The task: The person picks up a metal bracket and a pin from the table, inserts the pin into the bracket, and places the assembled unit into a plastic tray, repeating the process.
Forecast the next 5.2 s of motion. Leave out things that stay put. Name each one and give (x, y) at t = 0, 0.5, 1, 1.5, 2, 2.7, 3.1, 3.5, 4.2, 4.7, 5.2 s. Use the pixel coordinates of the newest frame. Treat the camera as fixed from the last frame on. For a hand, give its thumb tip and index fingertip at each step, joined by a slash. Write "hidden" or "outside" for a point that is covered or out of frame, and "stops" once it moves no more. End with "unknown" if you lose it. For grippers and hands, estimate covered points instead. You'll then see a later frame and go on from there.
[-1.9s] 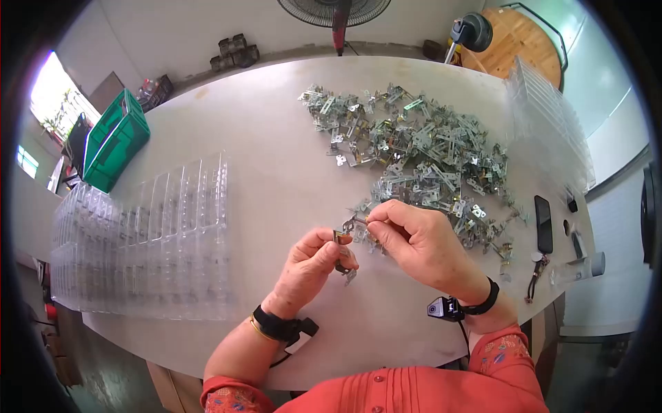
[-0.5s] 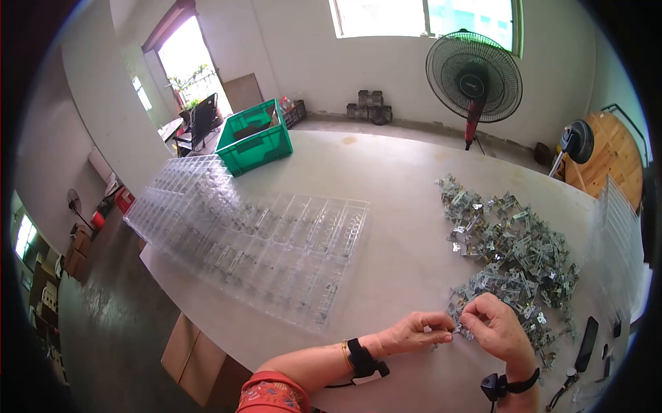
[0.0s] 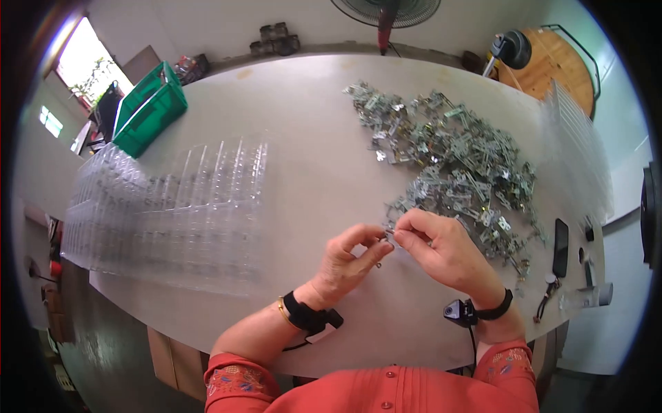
thin metal pin: (389, 231) (395, 225) (400, 218) (394, 231) (394, 230) (367, 346) (368, 362) (368, 364) (367, 367) (363, 361) (362, 359)
slotted metal bracket: (382, 246) (391, 233) (388, 218) (380, 229) (382, 207) (357, 239) (356, 239) (349, 236) (327, 231) (152, 244) (162, 241)
left hand: (389, 249)/(386, 237) (383, 245)/(390, 228) (383, 242)/(386, 218) (383, 247)/(380, 217) (379, 235)/(378, 213) (362, 244)/(359, 241) (354, 245)/(346, 246) (344, 238)/(336, 239) (323, 240)/(318, 235) (154, 250)/(151, 252) (163, 248)/(159, 249)
right hand: (404, 236)/(406, 234) (410, 220)/(411, 226) (414, 224)/(417, 224) (410, 236)/(412, 231) (407, 239)/(411, 236) (387, 347)/(389, 339) (393, 357)/(392, 350) (397, 359)/(396, 352) (386, 365)/(393, 357) (381, 359)/(390, 351) (380, 357)/(386, 350)

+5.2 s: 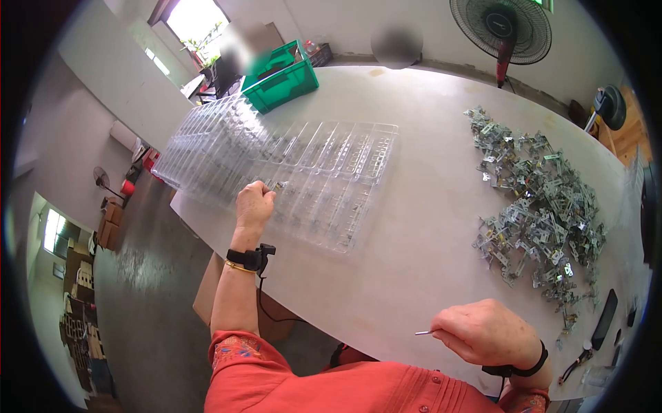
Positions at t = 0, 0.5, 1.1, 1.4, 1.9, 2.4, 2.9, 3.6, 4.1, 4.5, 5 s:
thin metal pin: (424, 332) (424, 333) (425, 355) (439, 367) (453, 382) (453, 374) (444, 369) (441, 367) (438, 355) (434, 348) (442, 275)
slotted metal bracket: hidden hidden hidden hidden hidden (521, 224) (493, 201) (453, 218) (447, 240) (459, 240) (459, 253)
left hand: (272, 194)/(267, 194) (272, 193)/(268, 191) (402, 218)/(401, 215) (505, 254)/(504, 247) (524, 249)/(531, 245) (513, 204)/(516, 204) (479, 187)/(476, 189) (430, 211)/(430, 215) (424, 236)/(420, 225) (455, 244)/(455, 237) (462, 239)/(468, 244)
right hand: (439, 335)/(446, 332) (444, 335)/(450, 331) (448, 358)/(451, 349) (464, 370)/(468, 360) (473, 381)/(482, 371) (474, 373)/(482, 364) (469, 372)/(477, 361) (465, 371)/(469, 360) (463, 361)/(465, 352) (461, 352)/(465, 349) (448, 283)/(448, 273)

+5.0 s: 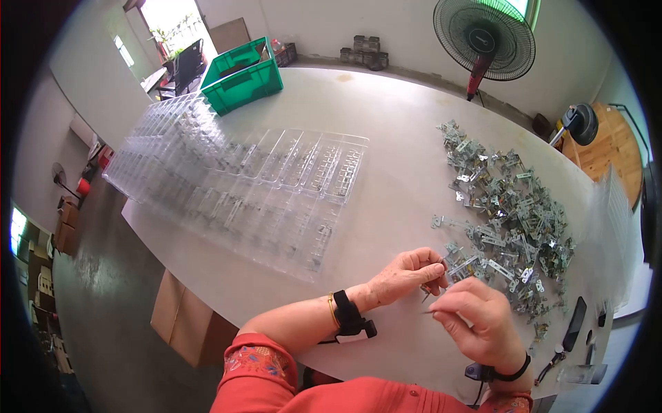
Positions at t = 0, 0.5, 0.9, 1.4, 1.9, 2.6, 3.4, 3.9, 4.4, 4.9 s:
thin metal pin: (429, 312) (457, 236) (450, 245) (447, 253) (465, 244) (455, 249) (447, 253) (453, 259) (443, 275) (468, 241)
slotted metal bracket: (437, 279) (422, 263) (427, 261) (430, 269) (430, 265) (431, 261) (437, 275) (440, 288) (429, 279) (436, 247)
left hand: (440, 266)/(446, 269) (424, 241)/(434, 251) (427, 246)/(435, 254) (435, 263)/(441, 263) (431, 254)/(437, 259) (428, 251)/(436, 255) (437, 268)/(443, 269) (442, 285)/(444, 286) (432, 260)/(441, 273) (428, 249)/(440, 228)
right hand: (435, 319)/(436, 311) (467, 248)/(468, 241) (460, 254)/(461, 249) (455, 265)/(457, 257) (469, 255)/(470, 250) (465, 258)/(465, 255) (466, 266)/(461, 258) (460, 267)/(461, 267) (452, 281)/(455, 277) (474, 246)/(469, 247)

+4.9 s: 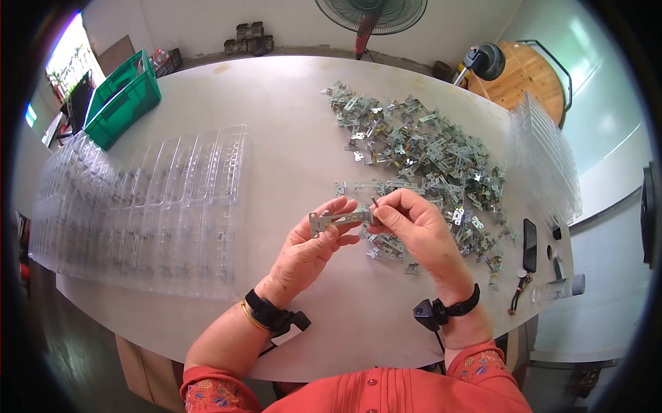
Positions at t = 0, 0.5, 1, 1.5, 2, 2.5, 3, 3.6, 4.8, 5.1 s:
thin metal pin: (375, 202) (363, 219) (358, 227) (355, 233) (350, 236) (366, 220) (370, 224) (360, 231) (381, 216) (388, 204)
slotted metal bracket: (341, 219) (347, 238) (346, 244) (349, 248) (349, 255) (345, 245) (350, 249) (360, 252) (368, 239) (370, 227)
left hand: (332, 225)/(341, 196) (337, 232)/(351, 225) (340, 236)/(350, 230) (348, 242)/(356, 238) (359, 255)/(364, 250) (336, 234)/(348, 234) (344, 242)/(353, 240) (361, 259)/(364, 252) (355, 246)/(370, 247) (354, 245)/(360, 234)
right hand: (384, 206)/(379, 209) (375, 227)/(375, 224) (375, 231)/(376, 228) (374, 239)/(375, 226) (366, 243)/(368, 237) (381, 227)/(383, 223) (386, 228)/(390, 225) (383, 232)/(381, 229) (391, 222)/(393, 220) (402, 209)/(403, 205)

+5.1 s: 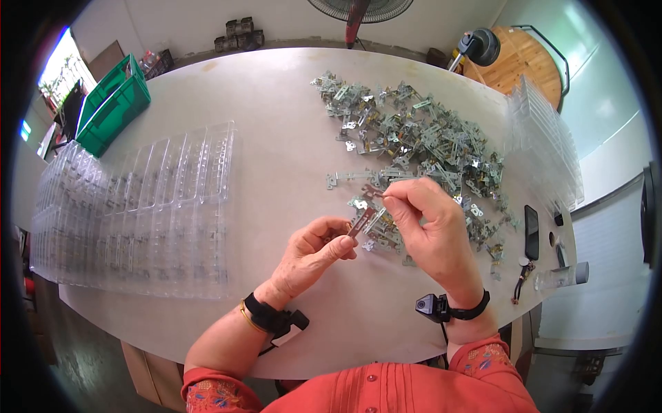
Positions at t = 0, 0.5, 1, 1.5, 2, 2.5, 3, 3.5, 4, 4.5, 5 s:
thin metal pin: (379, 195) (362, 210) (363, 217) (342, 277) (324, 322) (325, 317) (323, 312) stops
slotted metal bracket: (362, 220) (350, 217) (357, 217) (336, 198) (320, 208) (300, 215) (295, 208) (165, 213) (130, 187) (139, 179) hidden
left hand: (347, 239)/(353, 227) (343, 235)/(343, 216) (347, 240)/(346, 220) (332, 218)/(334, 210) (325, 223)/(320, 227) (303, 225)/(288, 226) (295, 224)/(281, 229) (159, 194)/(155, 202) (130, 184)/(126, 195) (138, 182)/(134, 193) (178, 165)/(166, 170)
right hand: (394, 200)/(394, 195) (379, 218)/(379, 212) (372, 228)/(375, 223) (353, 261)/(355, 260) (338, 315)/(338, 315) (335, 313)/(339, 315) (333, 311)/(337, 314) (334, 310)/(336, 313) (334, 308)/(335, 313) (333, 306)/(337, 312) (336, 308)/(341, 312)

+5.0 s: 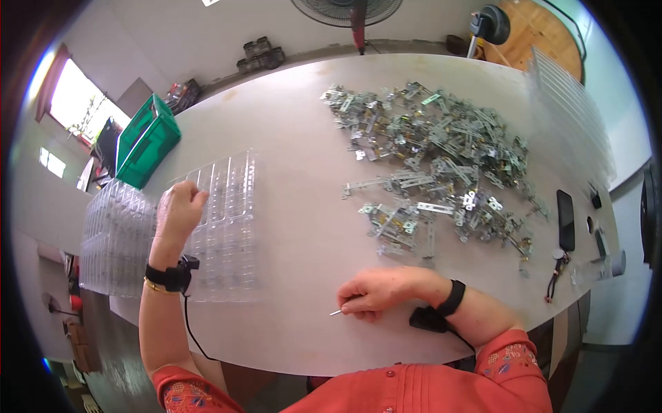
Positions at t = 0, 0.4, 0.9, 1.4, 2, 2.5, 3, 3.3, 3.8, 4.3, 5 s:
thin metal pin: (335, 313) (339, 314) (339, 314) (342, 322) (361, 220) (370, 230) (370, 239) (392, 227) (378, 236) (385, 243) (392, 237)
slotted metal bracket: (364, 185) (364, 185) (360, 167) (344, 236) (342, 238) (355, 235) (369, 249) (355, 252) (352, 246) (364, 250) (378, 270)
left hand: (204, 194)/(196, 199) (356, 184)/(348, 175) (355, 176)/(349, 172) (338, 221)/(348, 228) (336, 225)/(342, 235) (347, 231)/(348, 239) (363, 249)/(360, 251) (353, 237)/(356, 248) (348, 234)/(350, 245) (359, 252)/(355, 255) (372, 267)/(368, 273)
right hand: (347, 310)/(353, 314) (350, 311)/(354, 313) (348, 312)/(352, 313) (351, 318)/(356, 319) (369, 229)/(368, 229) (379, 240)/(378, 227) (381, 245)/(382, 245) (398, 230)/(395, 231) (385, 247)/(386, 247) (391, 247)/(385, 242) (394, 249)/(393, 248)

